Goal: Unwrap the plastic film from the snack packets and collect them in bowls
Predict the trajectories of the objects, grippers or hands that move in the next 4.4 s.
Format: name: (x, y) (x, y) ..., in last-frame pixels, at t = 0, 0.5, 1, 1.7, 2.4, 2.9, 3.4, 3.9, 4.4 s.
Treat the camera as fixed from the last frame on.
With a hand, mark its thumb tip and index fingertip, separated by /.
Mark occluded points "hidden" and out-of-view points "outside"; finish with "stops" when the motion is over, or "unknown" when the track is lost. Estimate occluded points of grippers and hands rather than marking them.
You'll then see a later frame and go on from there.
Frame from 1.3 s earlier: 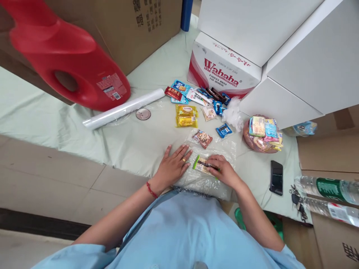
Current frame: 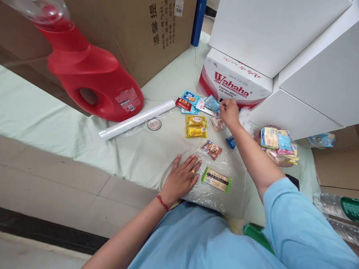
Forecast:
green-edged yellow snack packet: (217, 180) (217, 180) (211, 175) (218, 178) (218, 178) (222, 181) (224, 183) (222, 183) hidden
light blue snack packet: (213, 105) (218, 178) (214, 179) (219, 178) (219, 178) (222, 179) (221, 179) (222, 183) (217, 178)
clear plastic film sheet: (216, 191) (219, 188) (222, 176) (221, 175) (219, 169) (220, 168) (218, 170) (213, 169) (214, 174)
left hand: (199, 175)/(203, 163) (199, 174)/(204, 161) (199, 174)/(204, 161) (181, 174)/(197, 168) (183, 160)/(182, 155) (216, 185)/(222, 182) (213, 182)/(221, 177) (214, 182)/(221, 178) (207, 180)/(216, 177)
right hand: (222, 103)/(221, 106) (227, 177)/(225, 174) (213, 186)/(212, 171) (230, 218)/(230, 192) (250, 180)/(247, 174) (240, 189)/(235, 185) (230, 159)/(231, 147) (226, 174)/(223, 175) (219, 192)/(220, 172)

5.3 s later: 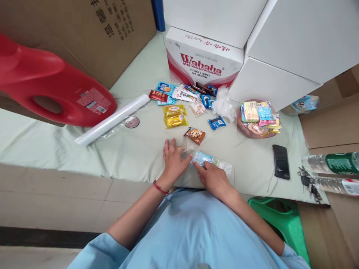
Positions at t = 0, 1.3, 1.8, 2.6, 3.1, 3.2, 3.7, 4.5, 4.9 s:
green-edged yellow snack packet: hidden (194, 158) (193, 158) (203, 163) (280, 135) (295, 123) (270, 112) stops
clear plastic film sheet: (208, 161) (197, 158) (196, 160) (202, 163) (278, 135) (293, 123) (270, 113) hidden hidden
clear plastic film sheet: hidden hidden hidden hidden hidden hidden hidden (226, 110) (224, 150)
left hand: (189, 154)/(184, 151) (204, 179)/(211, 168) (194, 162)/(190, 155) (202, 182)/(212, 166) (165, 163)/(168, 158) (167, 164)/(171, 160) (167, 164)/(172, 161) (167, 164)/(172, 162) (171, 165)/(175, 164)
right hand: (201, 174)/(194, 163) (202, 155)/(202, 157) (198, 155)/(198, 158) (209, 164)/(209, 163) (284, 141)/(289, 134) (299, 129)/(302, 122) (278, 117)/(276, 115) (229, 120)/(230, 111) (224, 158)/(224, 158)

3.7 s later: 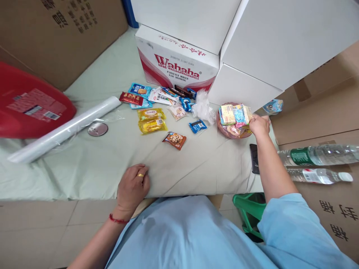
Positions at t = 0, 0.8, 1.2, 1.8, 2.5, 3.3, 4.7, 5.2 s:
clear plastic film sheet: hidden (206, 113) (206, 154) (183, 165) (187, 164) (197, 170) (193, 174) (191, 173)
left hand: (144, 175)/(150, 170) (144, 175)/(150, 172) (148, 176)/(153, 173) (182, 172)/(180, 175) (175, 169)/(175, 172) (167, 178)/(168, 177) (168, 169)/(179, 165) (162, 184)/(157, 183)
right hand: (252, 119)/(251, 117) (209, 123)/(210, 114) (205, 162)/(206, 162) (192, 175)/(193, 175) (200, 166)/(203, 166) (218, 169)/(216, 166) (219, 167)/(219, 165) (222, 158)/(224, 158)

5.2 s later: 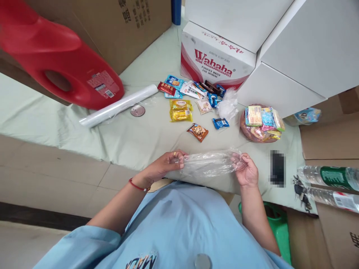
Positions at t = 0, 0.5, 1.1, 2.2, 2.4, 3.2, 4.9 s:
clear plastic film sheet: (210, 164) (205, 156) (202, 148) (213, 156) (212, 159) (195, 157) (207, 157)
left hand: (186, 166)/(180, 165) (184, 149)/(176, 150) (184, 157)/(183, 151) (201, 168)/(199, 170) (204, 167)/(198, 162) (173, 138)/(173, 143) (184, 164)/(188, 152)
right hand: (242, 157)/(243, 158) (231, 156)/(234, 154) (206, 163)/(205, 156) (205, 161)/(205, 162) (202, 165)/(201, 164) (215, 157)/(215, 161) (236, 150)/(236, 153)

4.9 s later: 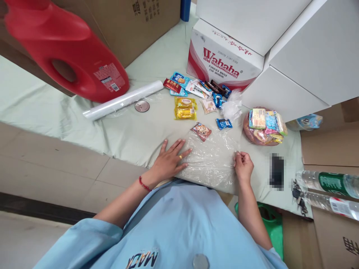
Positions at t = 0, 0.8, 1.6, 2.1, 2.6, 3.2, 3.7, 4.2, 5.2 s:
long white snack packet: hidden hidden hidden hidden (203, 84) (201, 86) (219, 113) (217, 150) (210, 151)
light blue snack packet: hidden hidden hidden hidden hidden hidden (210, 118) (204, 143) (204, 143)
left hand: (185, 163)/(191, 150) (183, 167)/(187, 152) (194, 148)/(196, 136) (195, 149)/(196, 137) (196, 150)/(196, 137) (196, 150)/(196, 137) (195, 150)/(196, 136) stops
right hand: (238, 151)/(237, 154) (220, 157)/(217, 156) (194, 172)/(187, 170) (238, 148)/(236, 151) (220, 112)/(220, 108) (211, 93)/(211, 92) (225, 118)/(225, 120) (229, 150)/(229, 150) (211, 158)/(208, 145)

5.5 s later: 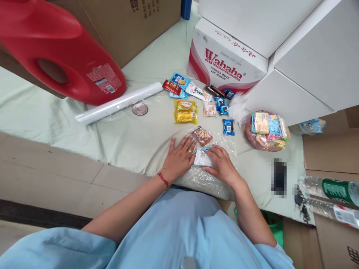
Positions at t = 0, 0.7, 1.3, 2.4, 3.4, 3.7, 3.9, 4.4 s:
long white snack packet: (205, 158) (211, 161) (201, 158) (199, 157) (201, 164) (210, 173) stops
light blue snack packet: (208, 149) (219, 149) (206, 161) (206, 160) (209, 166) (211, 173) stops
left hand: (195, 154)/(198, 142) (200, 159)/(197, 142) (197, 158)/(198, 142) (197, 155)/(199, 142) (191, 158)/(193, 143) (177, 162)/(182, 146) (183, 186)/(194, 172) (175, 178)/(180, 179)
right hand: (205, 166)/(203, 152) (227, 147)/(223, 146) (202, 164)/(202, 152) (205, 165)/(202, 152) (204, 166)/(201, 153) (216, 180)/(217, 166) (217, 200)/(224, 181) (230, 195)/(223, 191)

